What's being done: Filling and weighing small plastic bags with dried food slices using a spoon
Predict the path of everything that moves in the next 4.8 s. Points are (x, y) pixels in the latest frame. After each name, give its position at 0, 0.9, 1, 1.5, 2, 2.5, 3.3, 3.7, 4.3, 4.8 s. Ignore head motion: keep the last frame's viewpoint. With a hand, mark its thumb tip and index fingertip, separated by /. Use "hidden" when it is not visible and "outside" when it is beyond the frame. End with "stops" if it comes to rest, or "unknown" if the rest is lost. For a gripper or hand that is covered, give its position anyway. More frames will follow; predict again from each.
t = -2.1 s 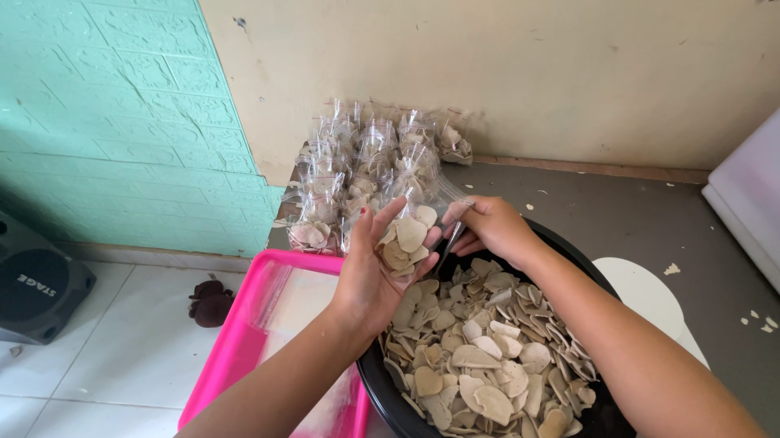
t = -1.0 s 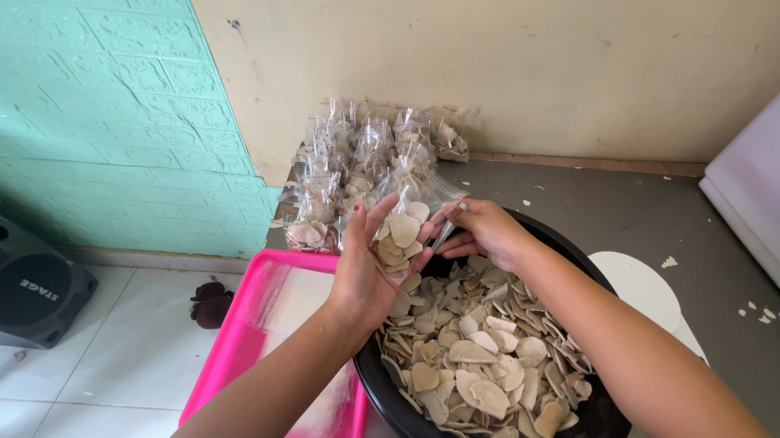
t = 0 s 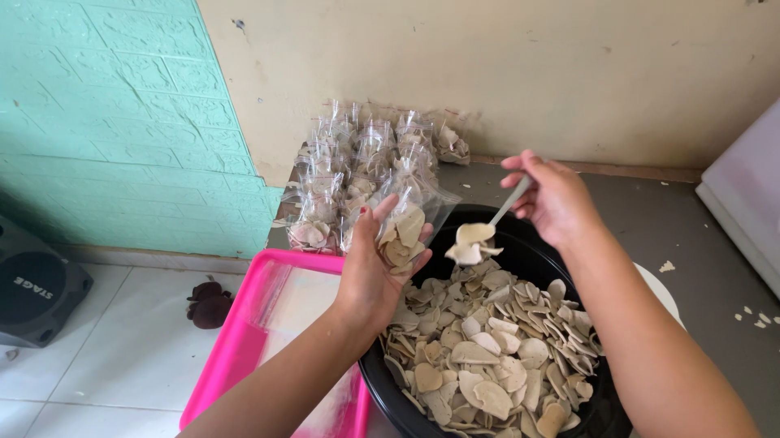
metal spoon: (500, 214) (510, 159) (537, 156) (453, 235) (440, 252) (435, 253) (431, 262) (432, 261) (440, 257) (510, 204)
left hand: (363, 212)/(394, 197) (370, 210)/(403, 201) (373, 210)/(408, 198) (369, 194)/(401, 186) (360, 196)/(392, 185) (360, 197)/(394, 186) (362, 197)/(395, 186) (362, 196)/(396, 185) (360, 198)/(393, 186) (355, 199)/(390, 187)
right hand: (529, 152)/(510, 162) (602, 120)/(572, 115) (638, 119)/(605, 118) (456, 197)/(453, 193) (453, 200)/(445, 214) (454, 199)/(445, 214) (442, 214)/(436, 227) (441, 217)/(434, 227) (453, 206)/(446, 218) (552, 145)/(533, 150)

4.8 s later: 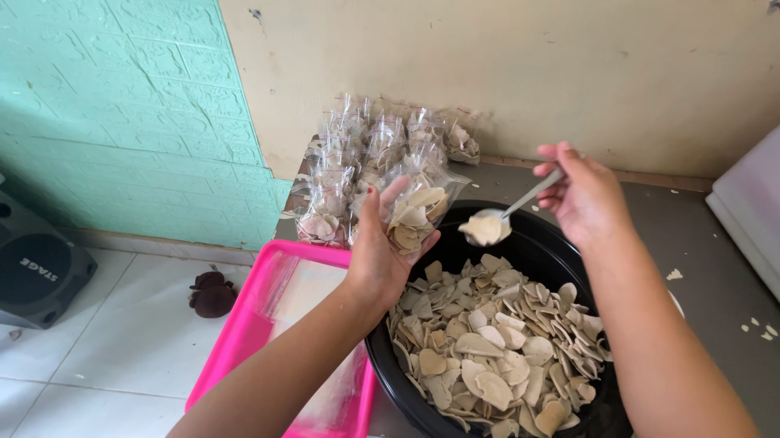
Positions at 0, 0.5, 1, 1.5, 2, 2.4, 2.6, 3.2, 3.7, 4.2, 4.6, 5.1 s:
small clear plastic bag of dried slices: (418, 208) (433, 220) (414, 207) (416, 208) (416, 209) (416, 208) (414, 209) (416, 209) (415, 210) (412, 210) (409, 206) (422, 216)
metal spoon: (519, 202) (505, 162) (486, 218) (457, 245) (449, 252) (460, 247) (457, 254) (457, 252) (453, 252) (454, 245) (519, 208) (517, 158)
left hand: (367, 191)/(401, 180) (387, 192)/(423, 184) (368, 187)/(399, 174) (370, 188)/(400, 176) (372, 190)/(403, 177) (373, 190)/(404, 177) (372, 189)/(404, 176) (374, 190)/(403, 178) (374, 190)/(403, 178) (369, 190)/(400, 177) (366, 191)/(393, 177) (386, 195)/(420, 179)
right hand: (564, 144)/(544, 149) (571, 115)/(550, 120) (495, 181)/(488, 178) (465, 202)/(457, 214) (467, 203)/(458, 215) (470, 201)/(463, 216) (468, 205)/(461, 219) (465, 208)/(458, 223) (466, 208)/(457, 221) (480, 193)/(468, 204) (555, 152)/(538, 157) (575, 101)/(554, 108)

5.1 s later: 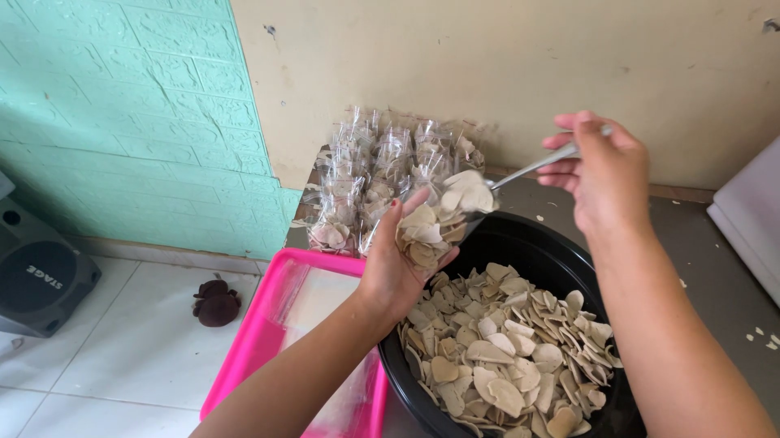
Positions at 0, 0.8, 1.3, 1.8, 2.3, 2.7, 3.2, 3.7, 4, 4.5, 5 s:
small clear plastic bag of dried slices: (433, 226) (417, 213) (411, 217) (411, 209) (411, 212) (411, 211) (413, 211) stops
metal spoon: (524, 170) (535, 179) (464, 246) (456, 250) (456, 255) (461, 251) (470, 254) (463, 256) (461, 262) (454, 263) (452, 261)
left hand: (398, 206)/(430, 190) (416, 218)/(404, 191) (412, 211)/(408, 198) (407, 208)/(405, 199) (411, 222)/(403, 209) (411, 218)/(401, 204) (414, 218)/(403, 206) (416, 217)/(406, 206) (410, 215)/(402, 204) (404, 209)/(404, 200) (391, 206)/(404, 197)
right hand: (581, 118)/(560, 123) (604, 119)/(579, 127) (459, 220)/(453, 219) (466, 204)/(458, 214) (467, 211)/(457, 225) (482, 202)/(472, 214) (483, 202)/(475, 215) (480, 208)/(470, 221) (471, 213)/(465, 229) (469, 214)/(461, 229) (466, 216)/(458, 230)

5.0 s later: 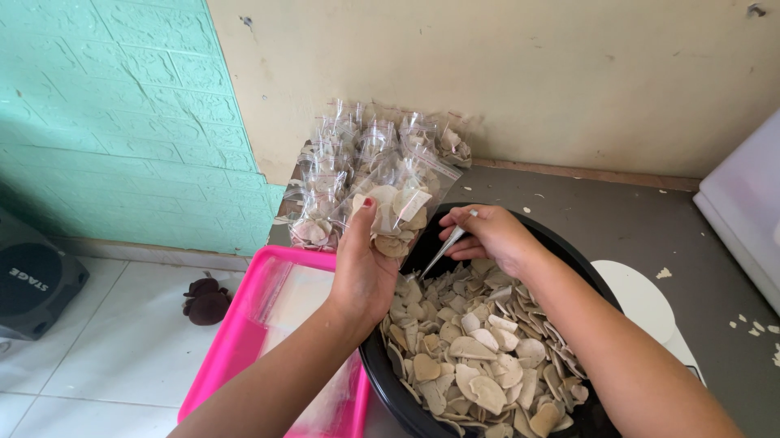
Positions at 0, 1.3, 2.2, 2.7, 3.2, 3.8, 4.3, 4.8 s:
small clear plastic bag of dried slices: (399, 204) (399, 207) (427, 221) (371, 210) (369, 212) (379, 210) (391, 214) (393, 222)
metal spoon: (438, 255) (532, 167) (554, 132) (656, 291) (630, 313) (633, 301) (632, 296) (635, 295)
left hand: (371, 201)/(386, 192) (359, 204)/(382, 187) (395, 210)/(419, 204) (341, 205)/(369, 199) (337, 208)/(365, 198) (347, 209)/(378, 201) (358, 211)/(391, 201) (358, 217)/(395, 210)
right hand: (451, 210)/(444, 224) (577, 114)/(560, 124) (622, 66)/(579, 70) (549, 219)/(547, 216) (528, 242)/(536, 230) (532, 238)/(530, 221) (536, 227)/(525, 213) (532, 231)/(529, 213)

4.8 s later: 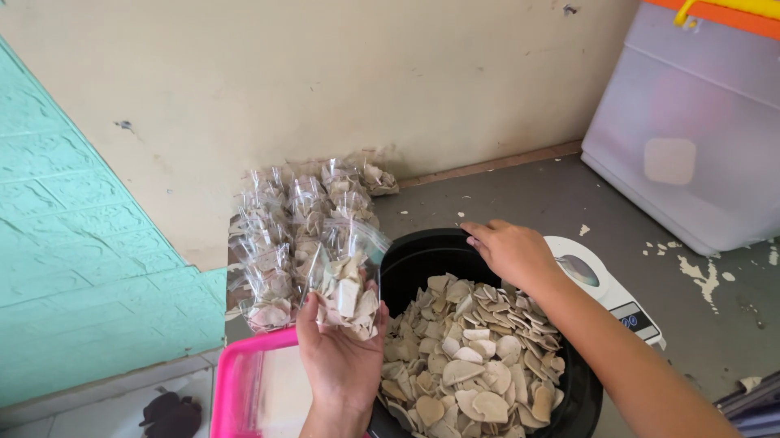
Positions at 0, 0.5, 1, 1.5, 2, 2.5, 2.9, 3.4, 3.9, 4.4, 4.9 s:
small clear plastic bag of dried slices: (347, 286) (351, 287) (345, 301) (356, 287) (392, 292) (597, 236) (577, 266) (582, 266) (582, 266) (576, 264) (575, 263)
metal spoon: (573, 269) (574, 269) (589, 283) hidden hidden hidden hidden hidden hidden hidden hidden
left hand: (312, 296)/(345, 273) (315, 301)/(339, 283) (310, 314)/(333, 288) (341, 307)/(351, 288) (355, 299)/(380, 277) (340, 298)/(356, 282) (332, 298)/(347, 287) (333, 301)/(350, 289) (333, 301)/(350, 288) (329, 303)/(341, 288) (339, 304)/(354, 286)
right hand: (473, 241)/(464, 225) (471, 247)/(474, 232) (482, 258)/(487, 249) (453, 231)/(445, 210) (424, 277)/(427, 281) (604, 213)/(611, 219) (597, 274)/(598, 278) (663, 266)/(651, 278) (644, 278)/(635, 286) (598, 274)/(597, 279) (598, 263)/(603, 269)

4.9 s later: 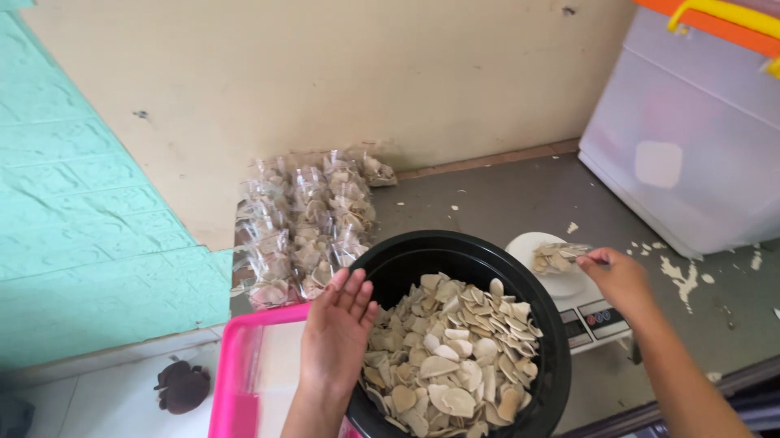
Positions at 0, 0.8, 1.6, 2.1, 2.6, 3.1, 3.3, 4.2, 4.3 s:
small clear plastic bag of dried slices: (558, 258) (396, 179) (382, 178) (415, 159) (408, 161) stops
left hand: (330, 286)/(345, 270) (343, 296)/(362, 283) (360, 306)/(381, 300) (375, 327)/(389, 316) (373, 335)/(391, 326) (369, 325)/(382, 316) (356, 305)/(372, 295) (252, 368)/(228, 353) (249, 358)/(223, 341)
right hand: (580, 259)/(585, 264) (411, 173)/(406, 175) (393, 172)/(392, 173) (426, 148)/(423, 149) (418, 153)/(415, 152) (423, 140)/(419, 136) (405, 174)/(421, 182) (384, 230)/(418, 248) (385, 233)/(405, 240)

